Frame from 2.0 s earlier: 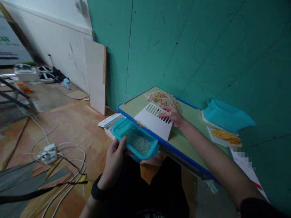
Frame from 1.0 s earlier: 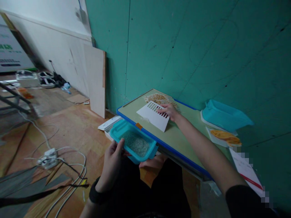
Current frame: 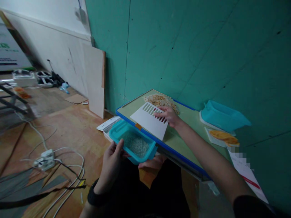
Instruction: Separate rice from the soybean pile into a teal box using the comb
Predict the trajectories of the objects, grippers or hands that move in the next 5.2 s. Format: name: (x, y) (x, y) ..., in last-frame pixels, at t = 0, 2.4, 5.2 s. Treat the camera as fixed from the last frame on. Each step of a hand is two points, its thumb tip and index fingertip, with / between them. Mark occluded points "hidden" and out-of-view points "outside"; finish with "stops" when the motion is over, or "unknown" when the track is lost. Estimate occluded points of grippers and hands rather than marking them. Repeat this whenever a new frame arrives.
white slotted comb: (150, 119) (242, 162) (261, 139)
teal box with rice: (133, 142) (188, 123) (227, 116)
left hand: (125, 140)/(124, 146) (196, 125)/(191, 134) unknown
right hand: (153, 116)/(152, 112) (216, 130)/(204, 131) (252, 120)/(245, 122)

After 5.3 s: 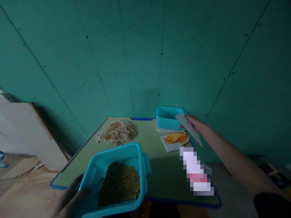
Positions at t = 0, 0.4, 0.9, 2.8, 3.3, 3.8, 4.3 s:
white slotted comb: (189, 129) (198, 136) (159, 142) (146, 161) (155, 167) (156, 178) (156, 178)
teal box with beans: (115, 180) (111, 176) (102, 175) hidden (91, 215) outside outside
left hand: (83, 183)/(84, 174) (83, 174)/(86, 166) (74, 177)/(84, 170) unknown
right hand: (182, 115)/(180, 119) (191, 115)/(191, 125) (164, 126)/(169, 131) (148, 176)/(146, 172) (166, 164)/(172, 155) (141, 188)/(135, 181) (140, 188)/(137, 186)

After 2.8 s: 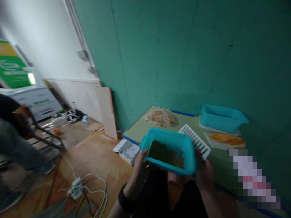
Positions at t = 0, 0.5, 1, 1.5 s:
white slotted comb: (196, 142) (203, 152) (209, 156) (209, 156)
right hand: (199, 153)/(191, 153) (218, 153)/(225, 150) (195, 155)/(187, 150) (198, 152)/(190, 154)

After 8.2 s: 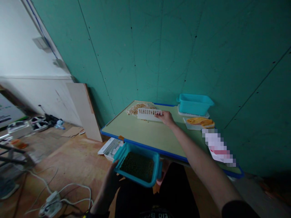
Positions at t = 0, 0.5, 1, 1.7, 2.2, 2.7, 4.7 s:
white slotted comb: (150, 114) (151, 113) (148, 116) (145, 118) (158, 125) (146, 146) (167, 115)
right hand: (154, 115)/(155, 115) (155, 115)/(156, 114) (153, 116)/(154, 116) (150, 120)/(152, 120) (163, 127)/(165, 129) (158, 147)/(151, 146) (172, 116)/(173, 117)

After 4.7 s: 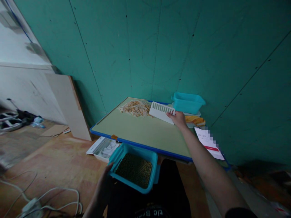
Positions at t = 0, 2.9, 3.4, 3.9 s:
white slotted comb: (162, 113) (151, 122) (151, 115) (147, 119)
right hand: (167, 114)/(168, 115) (157, 125)/(158, 126) (156, 116)/(158, 119) (153, 120)/(154, 121)

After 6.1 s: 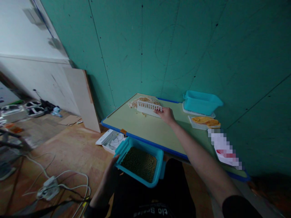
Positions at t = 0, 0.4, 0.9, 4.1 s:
white slotted comb: (150, 108) (148, 110) (148, 110) (146, 120)
teal box with beans: (140, 162) (139, 162) (139, 162) (136, 157)
left hand: (118, 161)/(118, 151) (121, 157)/(123, 153) (120, 155)/(122, 151) (115, 154)/(119, 152)
right hand: (154, 111)/(155, 112) (153, 112)/(155, 113) (152, 112)/(154, 113) (153, 124)/(152, 123)

